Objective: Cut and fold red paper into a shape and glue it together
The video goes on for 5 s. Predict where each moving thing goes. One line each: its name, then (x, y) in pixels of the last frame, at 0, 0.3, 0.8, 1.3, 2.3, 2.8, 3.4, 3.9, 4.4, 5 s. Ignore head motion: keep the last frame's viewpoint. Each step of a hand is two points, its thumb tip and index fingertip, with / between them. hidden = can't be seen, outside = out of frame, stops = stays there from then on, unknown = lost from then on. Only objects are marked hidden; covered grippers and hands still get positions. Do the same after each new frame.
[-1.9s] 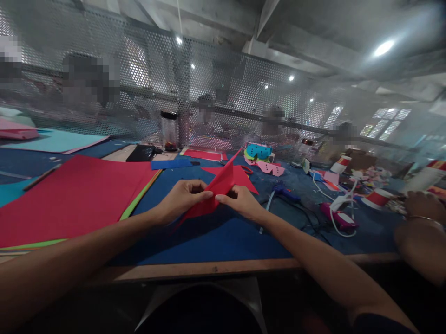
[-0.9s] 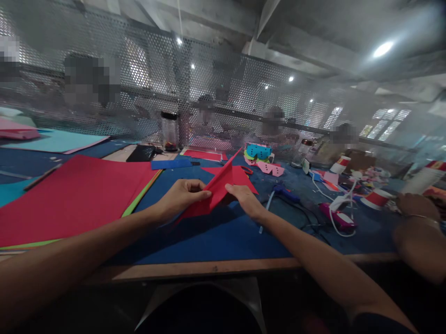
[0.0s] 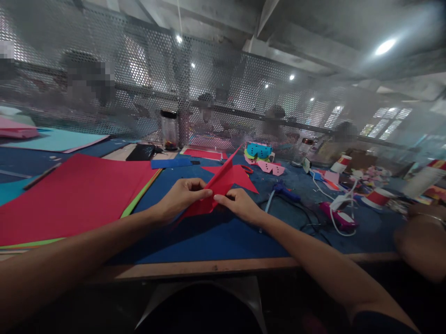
folded red paper: (216, 186) (216, 187) (216, 187) (215, 186) (213, 198) (208, 215) (213, 210) stops
left hand: (216, 192)/(208, 196) (216, 193)/(208, 196) (216, 192)/(207, 196) (216, 192)/(206, 196) (213, 202)/(205, 204) (204, 211)/(204, 215) (203, 205)/(213, 201) (205, 210)/(209, 212) (209, 211)/(211, 210) (211, 212)/(208, 210)
right hand: (212, 197)/(219, 210) (209, 203)/(215, 214) (207, 208)/(216, 216) (213, 194)/(219, 209) (229, 179)/(233, 188) (215, 202)/(217, 199) (221, 202)/(219, 202) (219, 204)/(217, 202) (215, 216)/(216, 208) (217, 216)/(217, 209)

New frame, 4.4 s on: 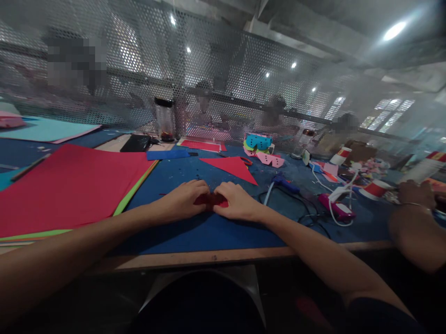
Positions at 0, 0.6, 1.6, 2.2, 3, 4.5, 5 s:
folded red paper: (211, 199) (212, 200) (213, 201) (212, 203) (213, 202) (212, 191) (209, 179)
left hand: (207, 203)/(209, 202) (210, 204)/(206, 201) (205, 206)/(210, 201) (199, 208)/(209, 202) (207, 206)/(209, 207) (204, 186)/(203, 187) (207, 177)/(203, 178)
right hand: (214, 207)/(215, 200) (215, 207)/(216, 200) (225, 207)/(216, 202) (234, 206)/(215, 204) (219, 198)/(218, 196) (234, 171)/(235, 162) (218, 178)/(225, 184)

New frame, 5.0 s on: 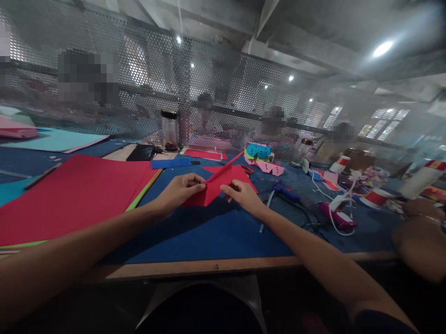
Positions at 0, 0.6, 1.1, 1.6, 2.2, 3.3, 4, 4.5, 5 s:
folded red paper: (212, 187) (213, 192) (209, 182) (205, 180) (202, 179) (198, 170) (201, 170) (202, 173) (201, 174)
flat red paper triangle: (238, 175) (238, 175) (237, 171) (222, 175) (227, 181) stops
scissors with red and yellow handles: (247, 171) (247, 171) (247, 171) (247, 171) hidden (236, 180) (230, 190) (227, 193) (225, 192)
left hand: (210, 186)/(206, 186) (214, 192)/(211, 194) (207, 185)/(201, 186) (205, 181)/(198, 183) (204, 178)/(196, 184) (195, 170)/(192, 173) (197, 171)/(194, 175) (199, 173)/(196, 177) (198, 173)/(196, 178)
right hand: (221, 186)/(227, 192) (219, 191)/(227, 196) (231, 176)/(230, 178) (222, 185)/(221, 180) unknown

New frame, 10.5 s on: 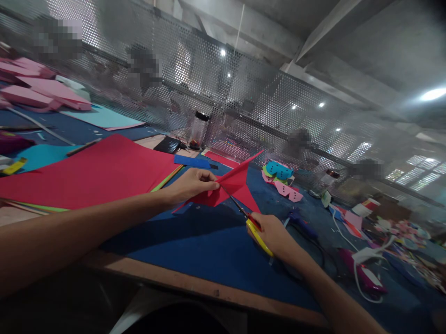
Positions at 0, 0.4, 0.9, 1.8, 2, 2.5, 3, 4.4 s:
folded red paper: (223, 185) (223, 185) (222, 186) (221, 182) (218, 178) (223, 190) (219, 216) (215, 232)
scissors with red and yellow handles: (249, 219) (249, 219) (249, 219) (254, 217) (279, 208) (262, 184) (259, 190) (259, 190)
left hand: (222, 186)/(214, 191) (221, 186)/(214, 192) (221, 187)/(214, 192) (220, 182)/(214, 186) (216, 177)/(212, 181) (222, 192)/(215, 194) (222, 216)/(215, 215) (210, 220)/(215, 229)
right hand: (250, 228)/(253, 232) (251, 228)/(254, 233) (251, 228)/(253, 232) (255, 223)/(258, 227) (269, 216)/(274, 219) (260, 183)/(267, 187) (269, 178)/(267, 174) (224, 222)/(224, 220)

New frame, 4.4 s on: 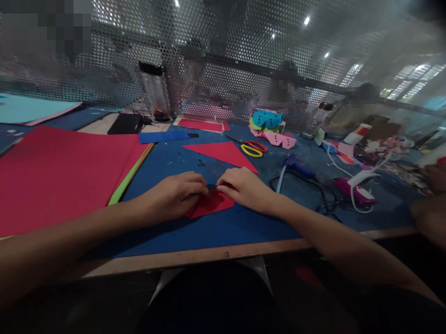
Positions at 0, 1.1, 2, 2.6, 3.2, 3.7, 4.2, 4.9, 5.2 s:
left hand: (201, 193)/(210, 200) (206, 198)/(210, 201) (207, 200)/(209, 201) (206, 201)/(209, 201) (208, 203)/(210, 202) (210, 202)/(209, 202) (211, 201)/(211, 201) (207, 195)/(211, 198) (209, 194)/(212, 198)
right hand: (217, 190)/(218, 188) (217, 212)/(213, 207) (219, 205)/(212, 203) (220, 211)/(213, 206) (218, 209)/(212, 205) (217, 205)/(213, 200) (213, 205)/(217, 204) (217, 199)/(219, 202) (218, 199)/(219, 202)

